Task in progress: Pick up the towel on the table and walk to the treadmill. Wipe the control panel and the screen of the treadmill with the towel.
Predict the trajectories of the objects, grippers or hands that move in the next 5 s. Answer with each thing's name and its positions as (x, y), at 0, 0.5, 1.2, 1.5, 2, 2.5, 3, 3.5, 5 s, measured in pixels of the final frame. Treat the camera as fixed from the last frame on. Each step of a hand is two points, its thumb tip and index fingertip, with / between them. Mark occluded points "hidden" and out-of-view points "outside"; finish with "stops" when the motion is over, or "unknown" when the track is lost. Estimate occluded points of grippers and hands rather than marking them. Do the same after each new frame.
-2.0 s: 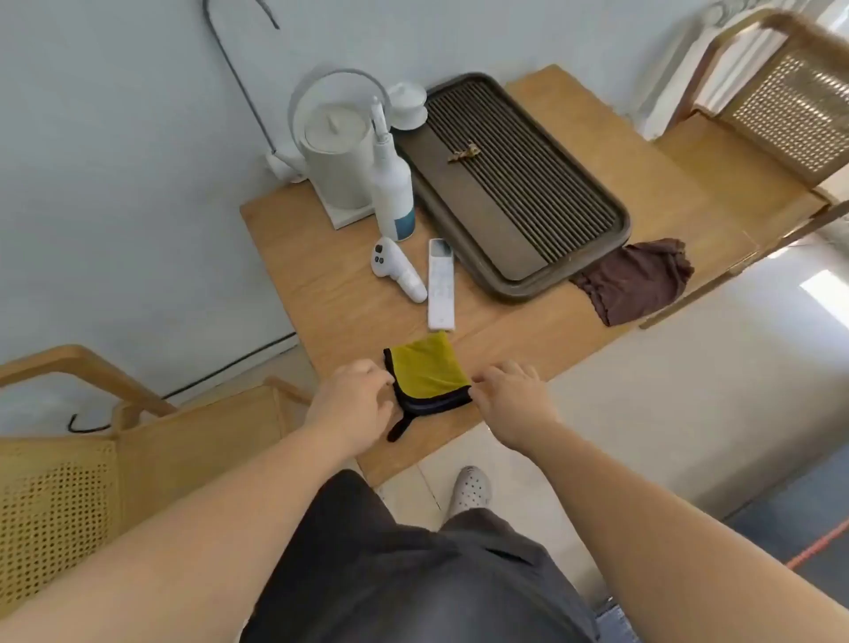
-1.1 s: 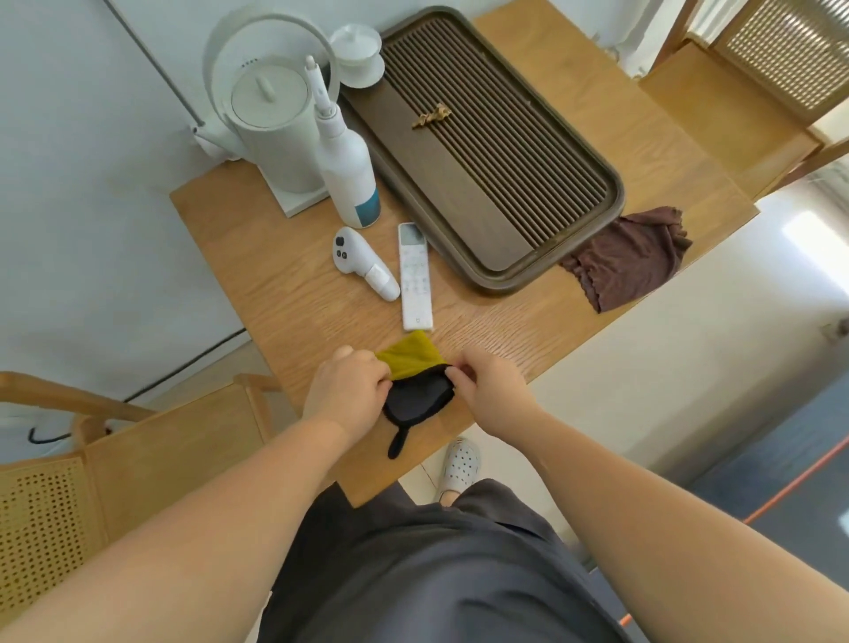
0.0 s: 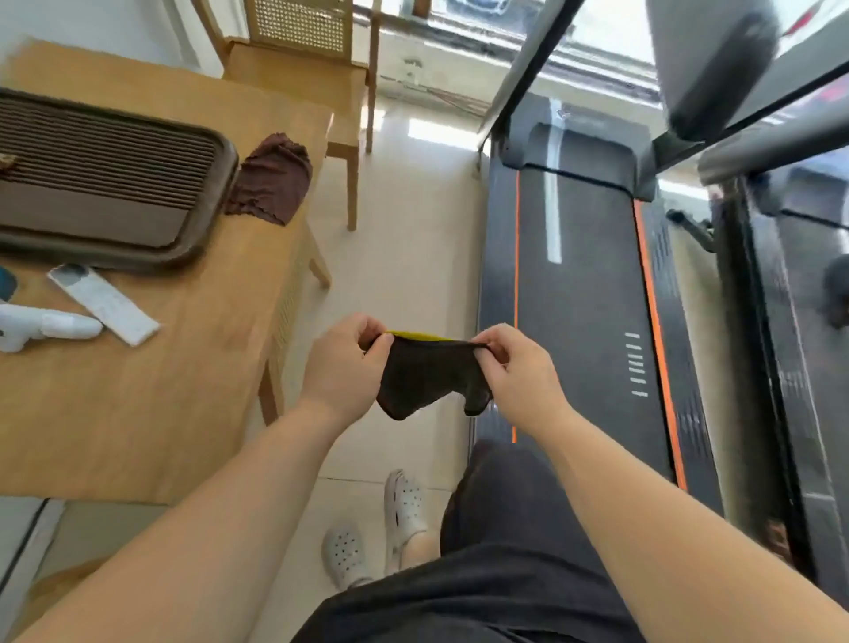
yellow and dark gray towel: (432, 370) (675, 380) outside outside outside outside outside outside outside
left hand: (383, 334)/(387, 343) (649, 334)/(650, 343) outside outside outside outside outside outside outside
right hand: (482, 352)/(471, 351) (714, 366)/(704, 360) outside outside outside outside outside outside outside

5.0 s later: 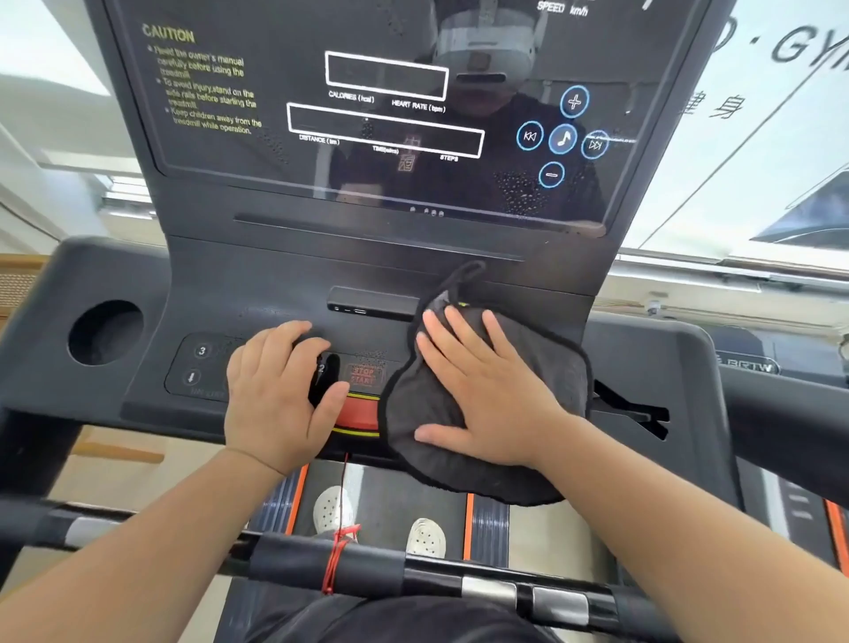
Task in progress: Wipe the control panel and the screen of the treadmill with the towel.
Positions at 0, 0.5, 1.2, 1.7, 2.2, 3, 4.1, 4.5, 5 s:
yellow and dark gray towel: (486, 400) (504, 386) (523, 385) (511, 416) (457, 407) (381, 403) (254, 369) (242, 355) (218, 371)
left hand: (339, 373)/(317, 351) (340, 367)/(317, 354) (335, 368)/(314, 346) (334, 363)/(316, 345) (330, 386)/(326, 359) (181, 363)/(183, 329) (89, 323)/(98, 296) (96, 319)/(105, 295) (95, 318)/(105, 296)
right hand: (416, 426)/(425, 333) (436, 372)/(497, 304) (446, 395)/(493, 307) (462, 443)/(478, 367) (394, 422)/(422, 358) (329, 418)/(379, 354) (174, 364)/(234, 301) (180, 358)/(278, 320) (171, 411)/(183, 343)

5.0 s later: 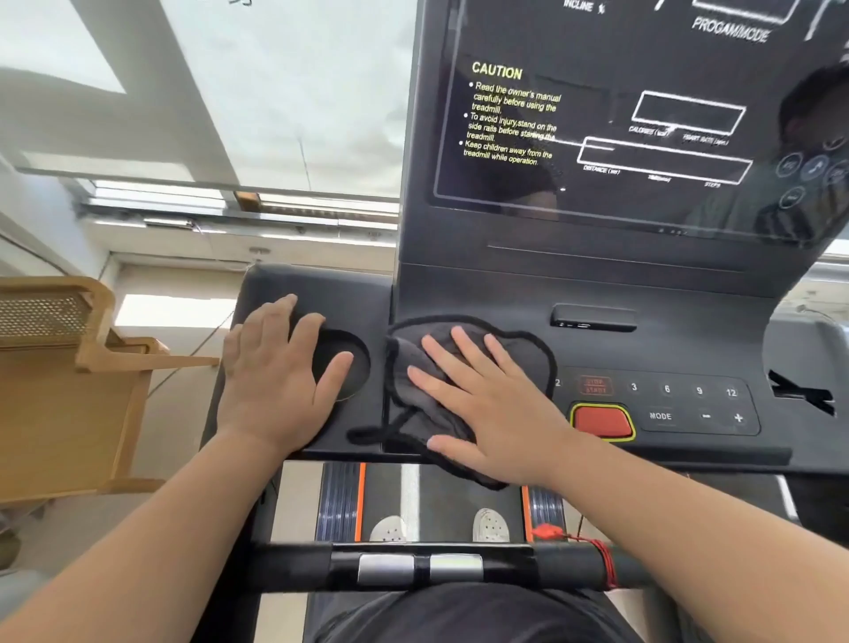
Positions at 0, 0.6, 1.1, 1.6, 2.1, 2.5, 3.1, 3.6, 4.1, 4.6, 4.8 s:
yellow and dark gray towel: (467, 395) (456, 374) (497, 380) (492, 398) (448, 391) (501, 398) (536, 400) (481, 362) (465, 407) (469, 397) (559, 393)
right hand: (430, 439)/(415, 370) (389, 385)/(403, 320) (440, 368)/(451, 309) (456, 448)/(440, 385) (397, 435)/(394, 369) (441, 413)/(458, 360) (465, 462)/(484, 367) (452, 397)/(421, 327) (436, 465)/(408, 402) (436, 466)/(405, 398) (505, 448)/(509, 377)

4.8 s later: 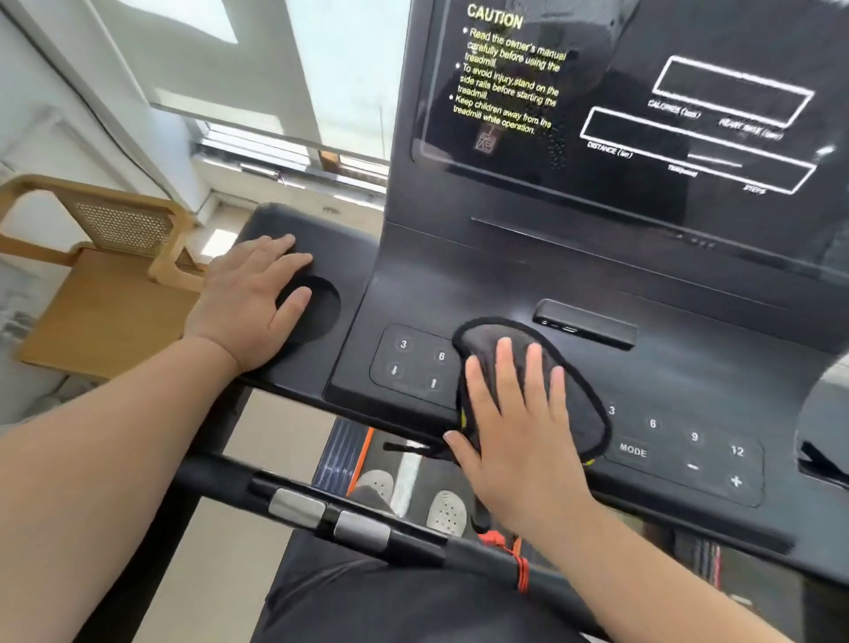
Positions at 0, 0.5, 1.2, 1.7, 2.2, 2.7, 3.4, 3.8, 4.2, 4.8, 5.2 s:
yellow and dark gray towel: (525, 395) (461, 384) (469, 393) (398, 284) (464, 200) (474, 180) outside (487, 156) outside (564, 137) outside
left hand: (304, 287)/(301, 260) (305, 292)/(304, 261) (306, 307)/(313, 280) (324, 248)/(336, 206) (389, 126)/(394, 88) (380, 50)/(411, 27) outside outside outside outside outside
right hand: (452, 434)/(478, 365) (384, 419)/(421, 349) (416, 369)/(487, 322) (343, 282)/(367, 202) (388, 202)/(457, 120) (433, 210)/(413, 112) outside (451, 187)/(426, 95) outside (506, 165)/(521, 39) outside

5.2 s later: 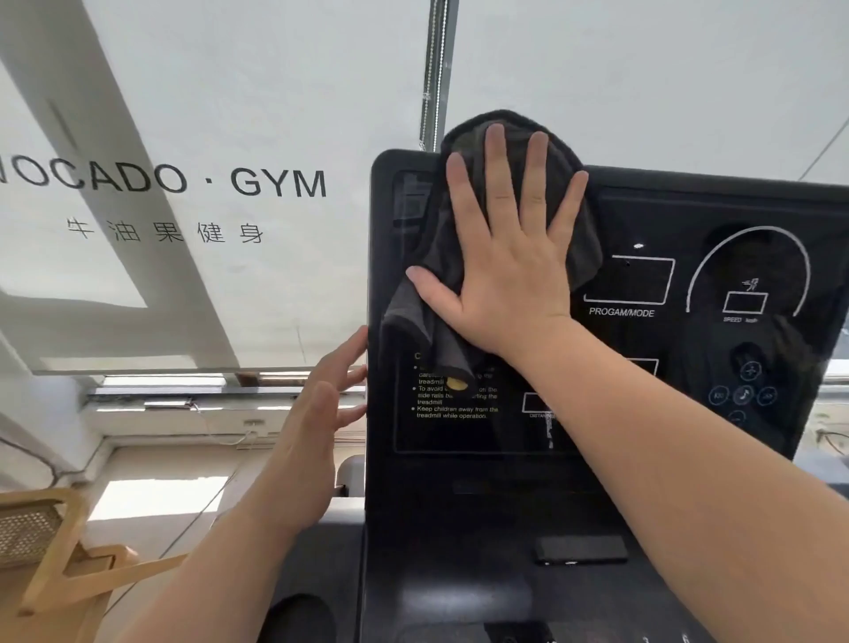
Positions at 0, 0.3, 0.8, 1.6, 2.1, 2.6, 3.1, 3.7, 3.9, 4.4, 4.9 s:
yellow and dark gray towel: (496, 241) (468, 350) (600, 334) (602, 409) (516, 317) (648, 397) (519, 359) (739, 389) (753, 295) (716, 424) (741, 417)
left hand: (329, 376)/(372, 325) (338, 366)/(367, 324) (393, 368)/(371, 325) (410, 383)/(371, 330) (388, 383)/(370, 330) (374, 382)/(378, 336) (377, 383)/(367, 327) (565, 489)/(522, 413) (582, 485)/(532, 401) (585, 476)/(526, 409) (633, 469)/(584, 392)
right hand: (414, 261)/(461, 158) (416, 375)/(412, 286) (514, 341)/(596, 251) (531, 426)/(554, 347) (447, 324)/(479, 242) (568, 409)/(618, 326) (452, 367)/(482, 285) (662, 386)/(723, 311) (671, 290)/(755, 209) (672, 457)/(652, 400) (691, 451)/(672, 387)

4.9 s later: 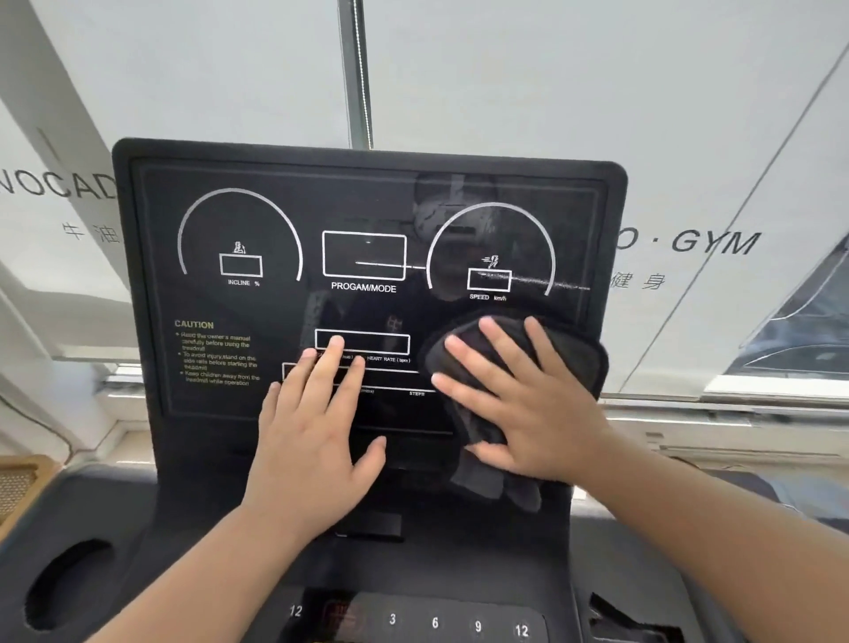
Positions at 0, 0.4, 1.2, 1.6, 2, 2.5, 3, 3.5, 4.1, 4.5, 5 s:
yellow and dark gray towel: (517, 400) (551, 287) (549, 362) (455, 306) (561, 248) (493, 268) (362, 224) (278, 276) (318, 394) (316, 441) (481, 476)
left hand: (379, 441)/(354, 367) (386, 441)/(354, 366) (383, 444)/(354, 370) (377, 425)/(349, 366) (368, 426)/(345, 368) (338, 406)/(335, 384) (229, 376)/(200, 325) (203, 430)/(184, 396) (215, 519)/(191, 453) (240, 542)/(229, 474) (267, 560)/(255, 479)
right hand: (474, 434)/(442, 365) (499, 321)/(481, 244) (493, 379)/(499, 298) (388, 322)/(397, 236) (498, 265)/(540, 173) (422, 275)/(459, 186) (276, 212)/(328, 125) (215, 299)/(202, 215) (246, 412)/(270, 333) (283, 466)/(242, 424) (438, 475)/(414, 433)

